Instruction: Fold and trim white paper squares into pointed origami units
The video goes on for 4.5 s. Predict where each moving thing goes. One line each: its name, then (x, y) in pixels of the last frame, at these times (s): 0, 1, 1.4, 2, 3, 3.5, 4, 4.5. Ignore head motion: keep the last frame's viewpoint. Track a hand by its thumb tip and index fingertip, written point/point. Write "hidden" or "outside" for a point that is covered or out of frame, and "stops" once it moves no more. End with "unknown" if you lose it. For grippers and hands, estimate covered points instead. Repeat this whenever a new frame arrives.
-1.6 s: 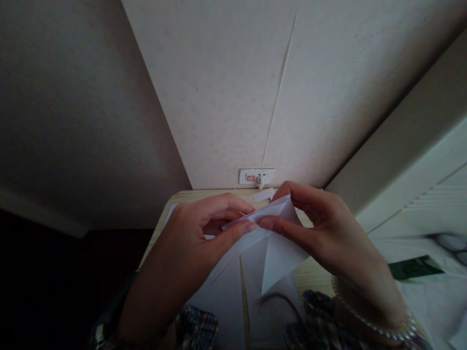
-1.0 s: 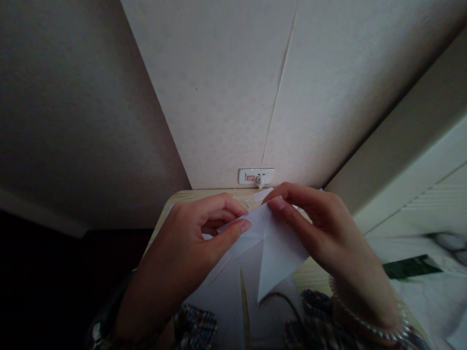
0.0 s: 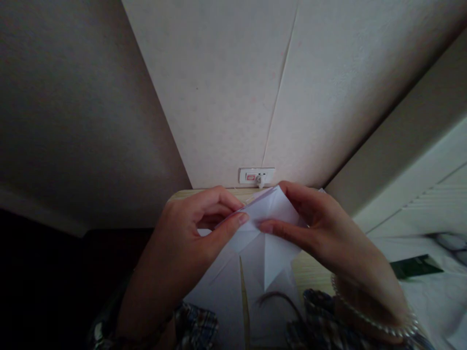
white origami paper square: (266, 229) (267, 225) (270, 227) (267, 238) (259, 238) (259, 240) (256, 192) (252, 187)
left hand: (246, 217)/(245, 226) (253, 224)/(253, 210) (250, 221)/(255, 221) (254, 226)/(254, 230) (247, 215)/(252, 212) (251, 207)/(243, 188) (245, 195)/(250, 215) (243, 201)/(239, 192)
right hand: (254, 222)/(260, 216) (257, 221)/(265, 208) (259, 225)/(265, 217) (258, 214)/(262, 221) (257, 212)/(254, 196) (278, 216)/(250, 206) (259, 199)/(257, 196) (270, 187)/(274, 195)

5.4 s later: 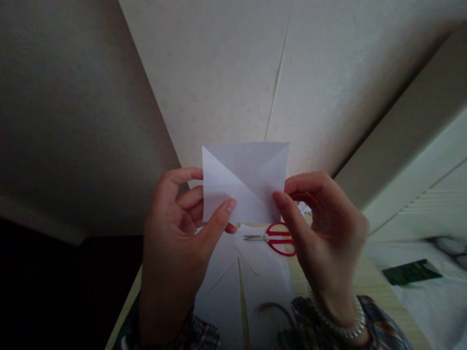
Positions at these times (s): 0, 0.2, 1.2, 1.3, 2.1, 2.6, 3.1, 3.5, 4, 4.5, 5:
white origami paper square: (244, 183) (242, 182) (240, 174) (232, 175) (235, 196) (256, 211) (245, 201) (240, 201) (236, 203) (240, 206) (241, 210)
left hand: (240, 199)/(210, 181) (235, 196)/(203, 179) (234, 200)/(248, 181) (231, 197)/(249, 183) (235, 209)/(236, 195) (243, 213)/(224, 180) (226, 200)/(234, 195) (232, 201)/(252, 197) (233, 205)/(248, 192) (235, 208)/(247, 190) (230, 205)/(244, 207)
right hand: (272, 191)/(280, 200) (275, 190)/(277, 204) (259, 207)/(251, 194) (259, 212)/(243, 194) (228, 234)/(249, 182) (263, 200)/(256, 201) (266, 191)/(266, 201) (256, 195)/(257, 204) (247, 211)/(240, 208) (247, 216)/(236, 210) (247, 224)/(237, 208)

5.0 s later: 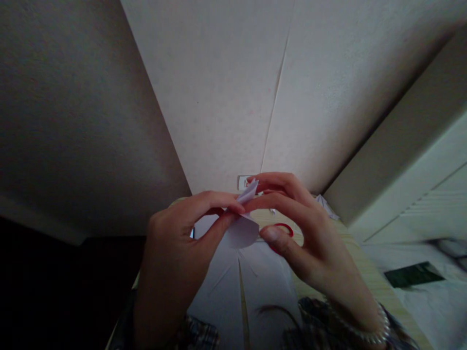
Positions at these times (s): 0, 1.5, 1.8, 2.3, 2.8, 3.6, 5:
white origami paper square: (244, 214) (250, 223) (250, 220) (252, 211) (255, 204) (250, 206) (256, 222)
left hand: (232, 209)/(247, 211) (243, 219)/(249, 221) (249, 214)/(239, 200) (252, 218)/(251, 203) (252, 225)/(253, 198) (250, 223)/(257, 233) (242, 217)/(253, 224)
right hand: (250, 229)/(239, 212) (246, 233)/(246, 214) (247, 221)/(247, 219) (250, 214)/(253, 214) (258, 207)/(262, 207) (251, 209)/(256, 211) (258, 216)/(264, 220)

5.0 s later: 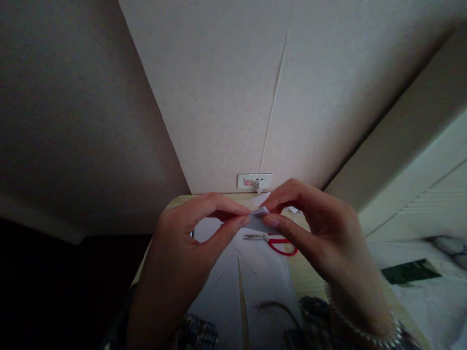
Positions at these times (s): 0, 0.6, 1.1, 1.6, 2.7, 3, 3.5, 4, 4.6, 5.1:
white origami paper square: (256, 219) (254, 222) (265, 217) (251, 211) (254, 227) (255, 233) (253, 228) (257, 218) (255, 209) (255, 212)
left hand: (241, 214)/(253, 221) (242, 216)/(252, 223) (242, 218)/(248, 227) (244, 212)/(251, 218) (252, 216)/(255, 210) (255, 219)/(256, 223) (249, 215)/(259, 210) (261, 233)/(264, 194) (262, 225)/(259, 191) (262, 235)/(259, 201)
right hand: (258, 213)/(264, 217) (254, 210)/(259, 216) (267, 198)/(274, 211) (256, 211)/(263, 217) (270, 217)/(284, 235) (271, 212)/(280, 233) (263, 216)/(268, 230) (266, 206)/(274, 225) (259, 215)/(261, 221) (260, 219)/(260, 223)

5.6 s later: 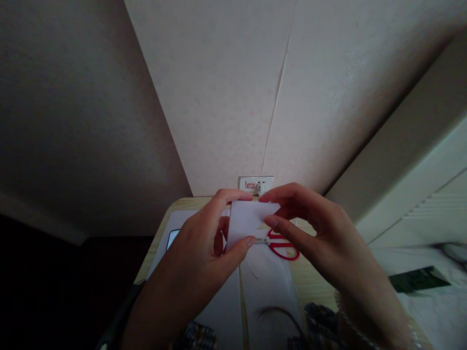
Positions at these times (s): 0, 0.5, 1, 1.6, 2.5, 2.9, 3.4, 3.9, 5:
white origami paper square: (247, 220) (245, 219) (243, 220) (244, 222) (244, 231) (248, 229) (260, 215) (256, 223) (253, 223)
left hand: (252, 231)/(253, 202) (255, 229)/(255, 186) (263, 230)/(255, 197) (256, 231)/(251, 195) (252, 241)/(253, 185) (257, 237)/(256, 207) (258, 243)/(252, 225) (250, 224)/(250, 235) (249, 223)/(246, 226)
right hand: (261, 214)/(258, 207) (250, 226)/(251, 218) (253, 221)/(246, 230) (252, 223)/(256, 218) (253, 214)/(255, 212) (260, 222)/(255, 215) (268, 209)/(277, 210) (266, 215)/(274, 216) (261, 217)/(262, 222)

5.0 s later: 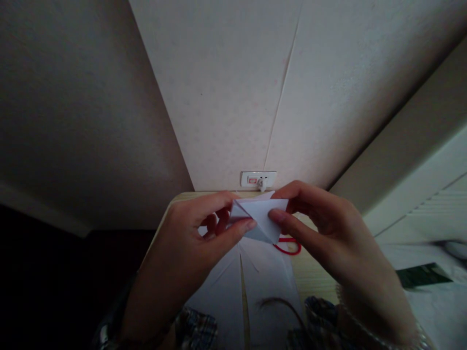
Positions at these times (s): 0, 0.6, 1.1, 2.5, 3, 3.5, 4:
white origami paper square: (258, 219) (259, 223) (257, 222) (255, 207) (253, 222) (261, 221) (260, 220)
right hand: (267, 213)/(268, 217) (274, 198)/(274, 224) (266, 208)/(269, 214) (270, 201)/(279, 225) (259, 211)/(273, 237) (270, 202)/(286, 240) (269, 203)/(286, 242)

